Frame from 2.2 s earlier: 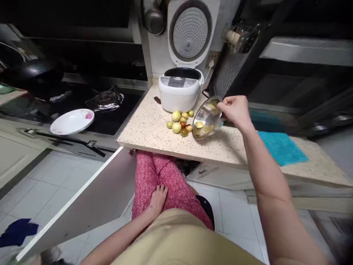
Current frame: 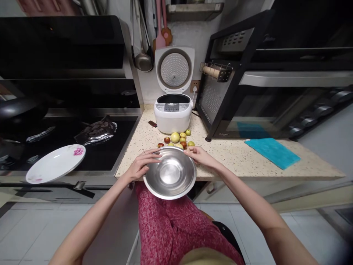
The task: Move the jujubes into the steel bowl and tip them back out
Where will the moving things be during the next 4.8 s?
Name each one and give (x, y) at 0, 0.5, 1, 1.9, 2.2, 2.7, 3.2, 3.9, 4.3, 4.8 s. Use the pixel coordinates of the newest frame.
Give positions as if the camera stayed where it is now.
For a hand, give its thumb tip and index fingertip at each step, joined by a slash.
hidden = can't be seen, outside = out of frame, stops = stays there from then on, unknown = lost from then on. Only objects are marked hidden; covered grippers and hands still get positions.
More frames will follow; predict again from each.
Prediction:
oval yellow jujube with a red side: (197, 153) (194, 152) (195, 149) (172, 160) (174, 159) (177, 159) (174, 170) stops
yellow-green jujube: (191, 144) (191, 144) (191, 144) (191, 144) (191, 144) (191, 144) (193, 145) (191, 141) (180, 159) (179, 164)
left hand: (149, 169)/(162, 163) (149, 172)/(163, 162) (149, 173)/(163, 161) (153, 172)/(163, 161) (153, 172)/(163, 161) (152, 172)/(163, 161) (152, 173)/(163, 161) stops
right hand: (183, 150)/(190, 156) (197, 153)/(193, 150) (192, 151)/(187, 148) (173, 164)/(171, 164) (175, 165)/(173, 162) (176, 165)/(170, 164) (191, 143)/(188, 143) (190, 147)/(187, 142) (179, 167)/(173, 162) (180, 167)/(172, 169)

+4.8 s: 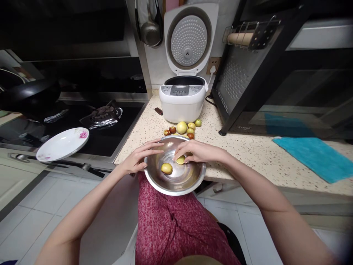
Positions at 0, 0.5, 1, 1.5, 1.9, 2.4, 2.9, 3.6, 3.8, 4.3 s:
steel bowl: (175, 166) (175, 165) (175, 165) (174, 165) (174, 165) (174, 165) (174, 166) (180, 166) (184, 169) (184, 167)
olive-green speckled jujube: hidden hidden hidden hidden hidden hidden (201, 145) (188, 138) (181, 148) (182, 155)
left hand: (146, 168)/(163, 153) (146, 168)/(163, 153) (147, 168)/(163, 153) (147, 167)/(163, 153) (148, 166)/(163, 153) (147, 167)/(163, 154) (148, 167)/(164, 154) (152, 169)/(169, 153) (156, 158)/(173, 148) (165, 143)/(171, 132)
right hand: (182, 161)/(173, 162) (179, 159)/(176, 160) (179, 163)/(179, 162) (183, 139)/(182, 141) (195, 140)/(194, 139) (198, 151)/(192, 147) (200, 154)/(196, 148) (189, 147)/(183, 137) (183, 154)/(177, 147) (184, 160)/(176, 156)

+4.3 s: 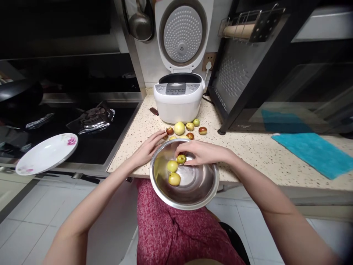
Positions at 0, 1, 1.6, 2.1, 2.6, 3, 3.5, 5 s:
small red-yellow mottled jujube: (161, 136) (156, 137) (169, 152) (174, 157) (176, 154) (176, 157) (173, 157) (173, 157)
yellow jujube with red patches: (202, 131) (202, 131) (202, 131) (202, 131) (202, 131) (202, 131) (202, 131) (189, 152)
left hand: (162, 147)/(169, 135) (159, 141)/(162, 135) (172, 159)/(171, 147) (175, 163)/(171, 145) (158, 155)/(167, 159) (156, 163)/(172, 169) (156, 166)/(173, 166) (156, 166)/(172, 165)
right hand: (183, 164)/(175, 160) (178, 156)/(176, 158) (176, 156)/(170, 152) (175, 159)/(166, 155) (176, 158)/(171, 153) (177, 161)/(174, 156) (180, 141)/(179, 141) (190, 161)/(182, 154)

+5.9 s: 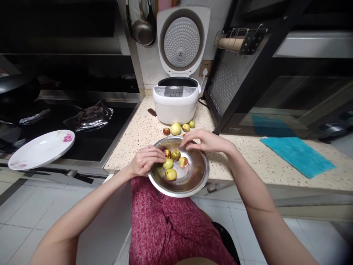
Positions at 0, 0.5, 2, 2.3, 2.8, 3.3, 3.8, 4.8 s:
round red-brown jujube: hidden (187, 136) (178, 162) (178, 166) stops
small green jujube: (191, 124) (191, 124) (191, 124) (191, 124) (192, 124) (192, 124) (192, 124) (182, 145)
right hand: (185, 150)/(181, 150) (186, 135)/(184, 134) (180, 167)/(172, 165) (179, 165)/(175, 167) (188, 130)/(184, 131) (196, 128)/(190, 123) (193, 129)/(191, 123) (183, 151)/(176, 143)

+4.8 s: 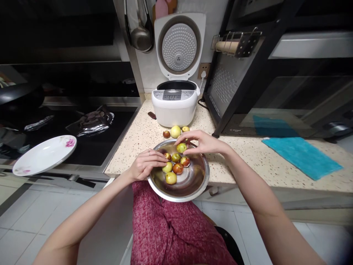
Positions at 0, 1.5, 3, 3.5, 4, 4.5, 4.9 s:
small green jujube: (181, 148) (186, 158) stops
yellow jujube with brown flecks: (185, 129) (185, 129) (185, 134) (181, 137) (176, 153) (177, 156) (177, 156)
left hand: (153, 167)/(168, 166) (154, 167)/(169, 166) (153, 167)/(168, 166) (154, 167)/(169, 166) (154, 167)/(169, 166) (149, 153)/(164, 152) (160, 147)/(163, 135)
right hand: (183, 154)/(176, 146) (183, 143)/(178, 143) (185, 139)/(181, 134) (181, 143)/(177, 134) (179, 151)/(173, 154) (178, 145)/(171, 145) (183, 146)/(170, 143)

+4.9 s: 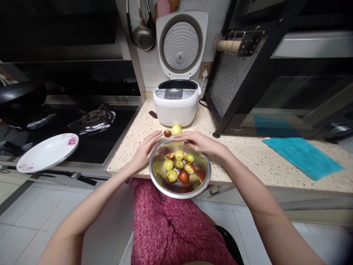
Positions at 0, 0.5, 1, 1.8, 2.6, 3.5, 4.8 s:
steel bowl: (180, 168) (184, 168) (181, 169) (180, 170) (180, 170) (165, 164) (149, 159)
dark red jujube: (167, 133) (167, 134) (164, 134) (164, 145) (170, 162) stops
pale yellow jujube: hidden hidden hidden hidden hidden (183, 137) (172, 137)
left hand: (161, 146)/(164, 135) (165, 145)/(169, 132) (168, 141)/(171, 133) (165, 151)/(166, 141) (162, 154)/(172, 155) (145, 157)/(157, 157) (129, 152)/(142, 150)
right hand: (184, 145)/(171, 142) (183, 144)/(170, 142) (178, 144)/(167, 140) (177, 142)/(170, 141) (177, 142)/(170, 142) (184, 132)/(180, 133) (172, 141)/(167, 137)

